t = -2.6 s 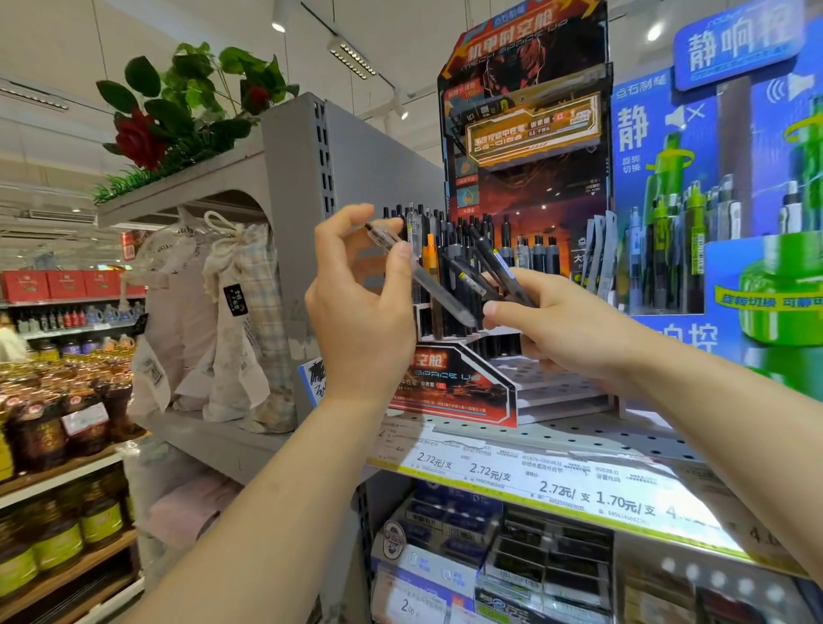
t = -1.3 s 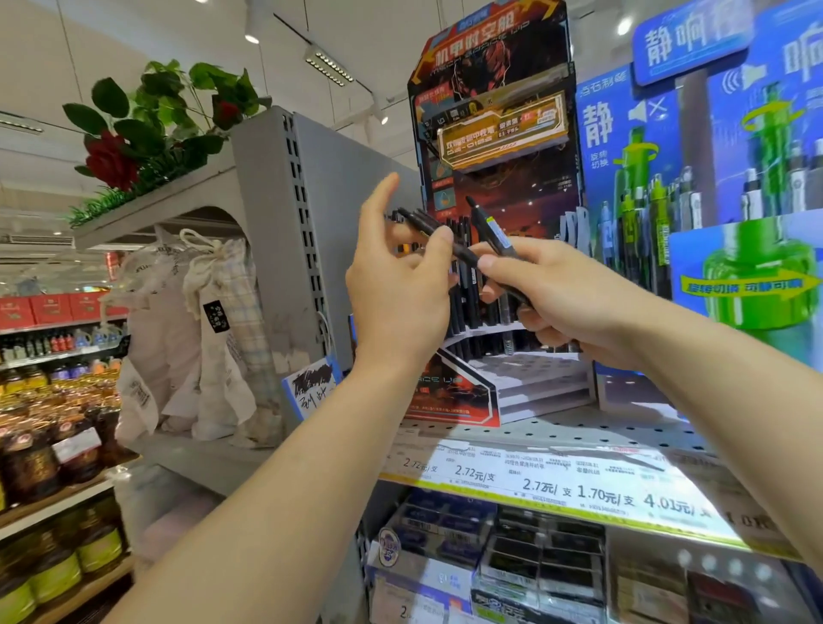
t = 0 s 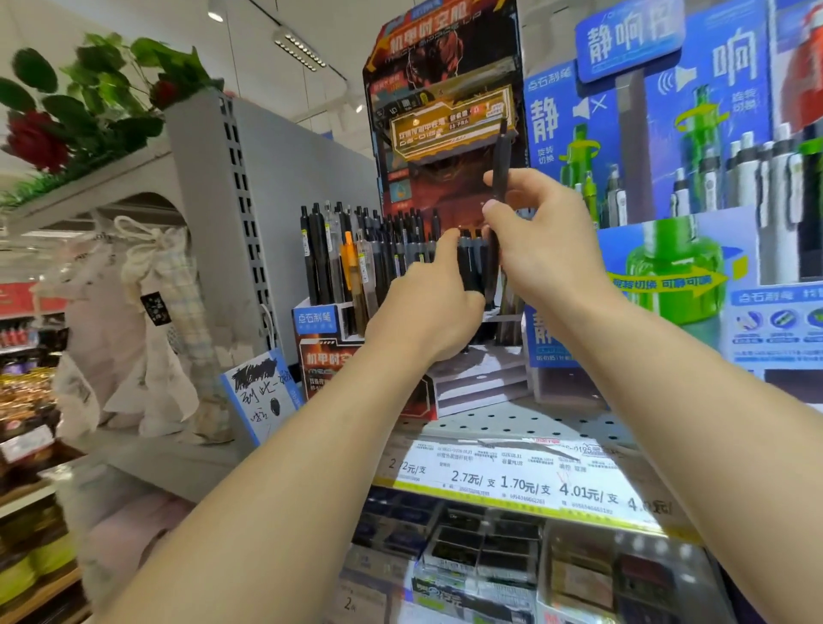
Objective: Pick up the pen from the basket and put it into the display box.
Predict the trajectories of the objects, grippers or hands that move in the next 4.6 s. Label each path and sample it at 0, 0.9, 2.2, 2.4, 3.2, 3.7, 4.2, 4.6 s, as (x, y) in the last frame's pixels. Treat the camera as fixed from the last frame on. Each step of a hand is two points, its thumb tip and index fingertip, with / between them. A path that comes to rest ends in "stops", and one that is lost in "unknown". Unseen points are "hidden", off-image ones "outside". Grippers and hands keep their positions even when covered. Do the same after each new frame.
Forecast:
black pen: (496, 212) (490, 254) (467, 272) (469, 275) hidden hidden hidden hidden
left hand: (469, 288)/(456, 222) (376, 307)/(368, 258) (370, 331)/(340, 268) (370, 330)/(344, 272) (376, 338)/(340, 292) unknown
right hand: (489, 201)/(477, 179) (484, 242)/(485, 149) (469, 296)/(452, 229) (470, 299)/(459, 226) (439, 355)/(483, 262) unknown

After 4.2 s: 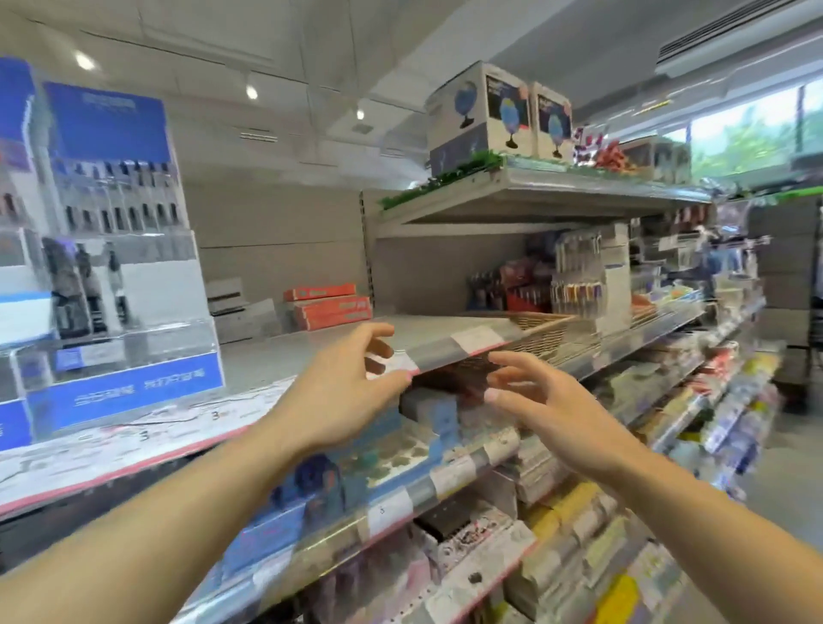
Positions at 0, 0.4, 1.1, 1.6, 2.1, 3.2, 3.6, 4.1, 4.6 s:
bunch of black pens: hidden hidden hidden (514, 357) (493, 329) (494, 320) (498, 321) (501, 320) (505, 322)
clear pen: hidden hidden hidden hidden (500, 355) (496, 337) (488, 321) (497, 320) (499, 321)
left hand: (409, 371)/(400, 329) (473, 305)/(459, 280) (496, 325)/(482, 323) (497, 359)/(491, 361) (484, 324)/(475, 327) (487, 330)/(479, 329) (491, 314)/(486, 303) (485, 344)/(480, 348) (489, 348)/(483, 351)
right hand: (481, 388)/(482, 353) (519, 315)/(518, 294) (520, 306)/(507, 296) (484, 316)/(468, 310) (486, 327)/(482, 329) (484, 320)/(474, 318) (487, 320)/(487, 324) stops

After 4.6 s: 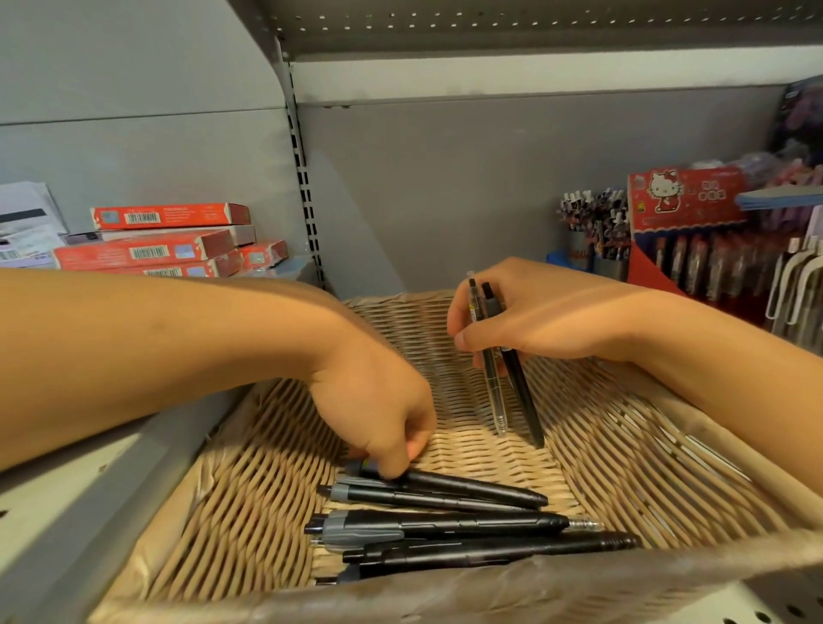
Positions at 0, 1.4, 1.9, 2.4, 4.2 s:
bunch of black pens: (513, 364) (501, 360) (495, 366) stops
black pen with grey clip: (447, 484) (474, 354) (473, 363) (476, 361) hidden
black pen with grey clip: (424, 498) (424, 498) (439, 488) (452, 479) hidden
black pen with grey clip: (437, 525) (437, 525) (437, 525) (437, 525) (455, 373)
left hand: (403, 450)/(404, 440) (415, 404)/(422, 398) unknown
right hand: (446, 333)/(446, 338) (448, 330)/(455, 334) (436, 355)/(456, 358) (445, 359)/(464, 360) (450, 358)/(464, 376)

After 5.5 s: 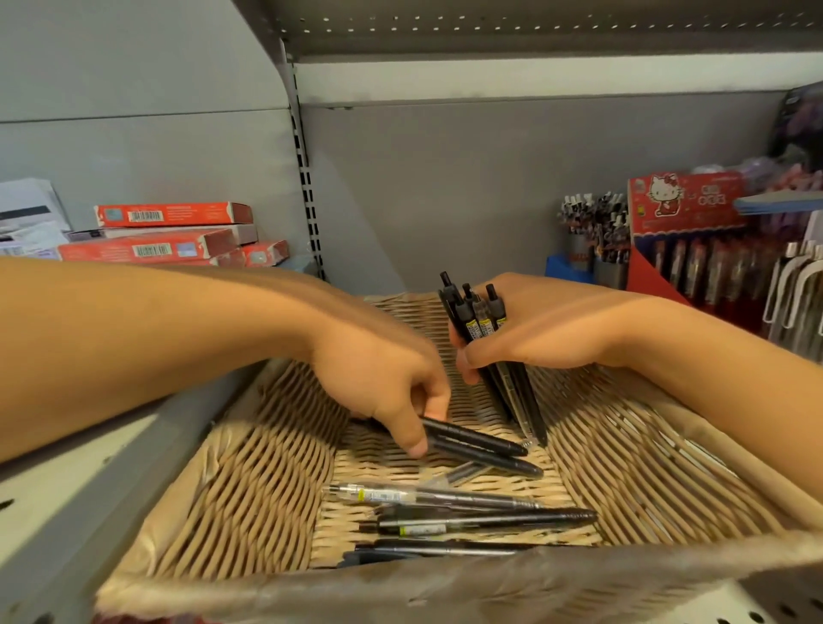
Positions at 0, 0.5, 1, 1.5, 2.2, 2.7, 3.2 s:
bunch of black pens: (502, 367) (501, 362) (501, 348) (498, 357) stops
black pen: (457, 434) (462, 362) (467, 316) hidden hidden hidden hidden
dark grey pen: (469, 454) (452, 441) (452, 441) (461, 419) (460, 350) hidden hidden
translucent grey pen: (457, 475) (457, 475) (457, 475) (457, 475) (457, 475) (458, 438) (460, 408)
left hand: (426, 451)/(423, 440) (440, 346)/(449, 324) (428, 387)/(434, 384) (417, 402)/(419, 401) (449, 318)/(450, 302) unknown
right hand: (453, 367)/(461, 364) (445, 362)/(447, 354) (453, 352)/(455, 340) (455, 376)/(455, 359) (445, 360)/(442, 342) (455, 367)/(462, 346) (456, 375)/(452, 351)

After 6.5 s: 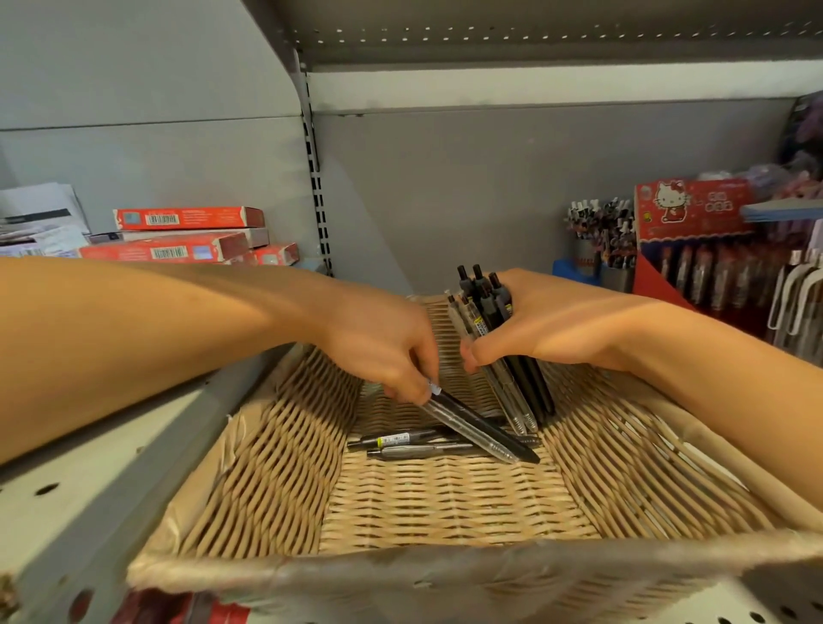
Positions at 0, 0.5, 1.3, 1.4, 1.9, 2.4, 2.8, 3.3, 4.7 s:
bunch of black pens: (504, 354) (504, 347) (508, 340) (512, 340) (518, 318) (518, 304) (516, 316) (520, 314) (520, 322)
translucent grey pen: (463, 428) (451, 447) (519, 500) (463, 476) (442, 323) (480, 285) (479, 298) (483, 298) hidden
black pen with label: (418, 436) (418, 436) (418, 436) (418, 436) (418, 436) (418, 436) (418, 436) (438, 423) hidden
left hand: (431, 391)/(423, 401) (464, 340)/(462, 303) (537, 487)/(526, 487) (517, 461)/(494, 457) (462, 329)/(463, 300) (473, 271)/(481, 280) (463, 290)/(468, 283) (426, 426)/(410, 419) (446, 454)/(423, 440)
right hand: (459, 363)/(457, 335) (457, 352)/(445, 321) (463, 341)/(461, 311) (464, 336)/(463, 306) (476, 297)/(467, 286) (478, 254)/(468, 257) (467, 285)/(453, 285) (467, 285)/(463, 282) (470, 297)/(474, 271)

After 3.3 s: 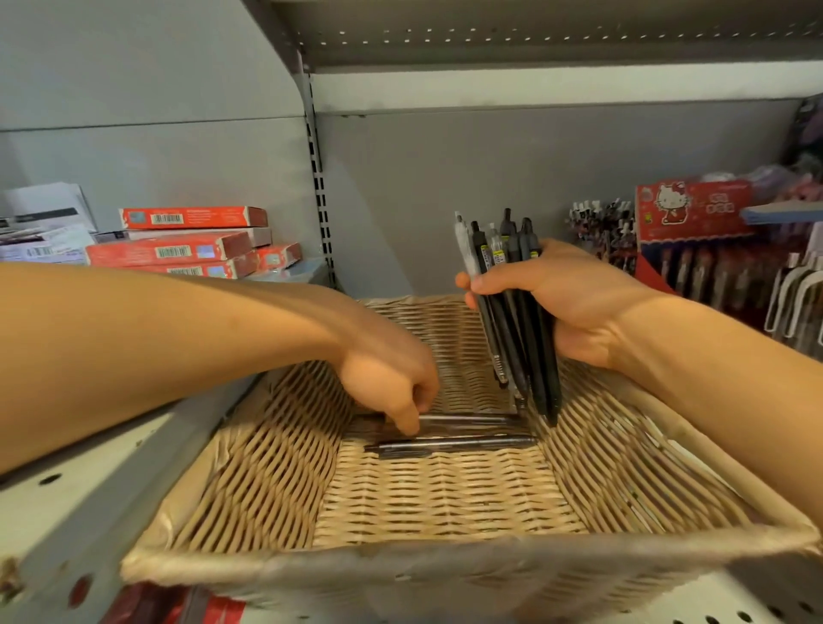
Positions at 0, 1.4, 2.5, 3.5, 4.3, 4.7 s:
bunch of black pens: (516, 315) (516, 323) (400, 254) (458, 343) (499, 236) (236, 142)
black pen: hidden hidden (418, 423) (418, 423) (403, 367) (128, 126)
left hand: (423, 425)/(407, 418) (441, 452)/(420, 438) (327, 196)/(316, 178) (374, 379)/(346, 408) (414, 322)/(454, 315) (156, 168)/(167, 196)
right hand: (464, 286)/(460, 283) (466, 297)/(471, 272) (340, 227)/(344, 180) (401, 340)/(402, 312) (448, 224)/(457, 195) (164, 104)/(171, 75)

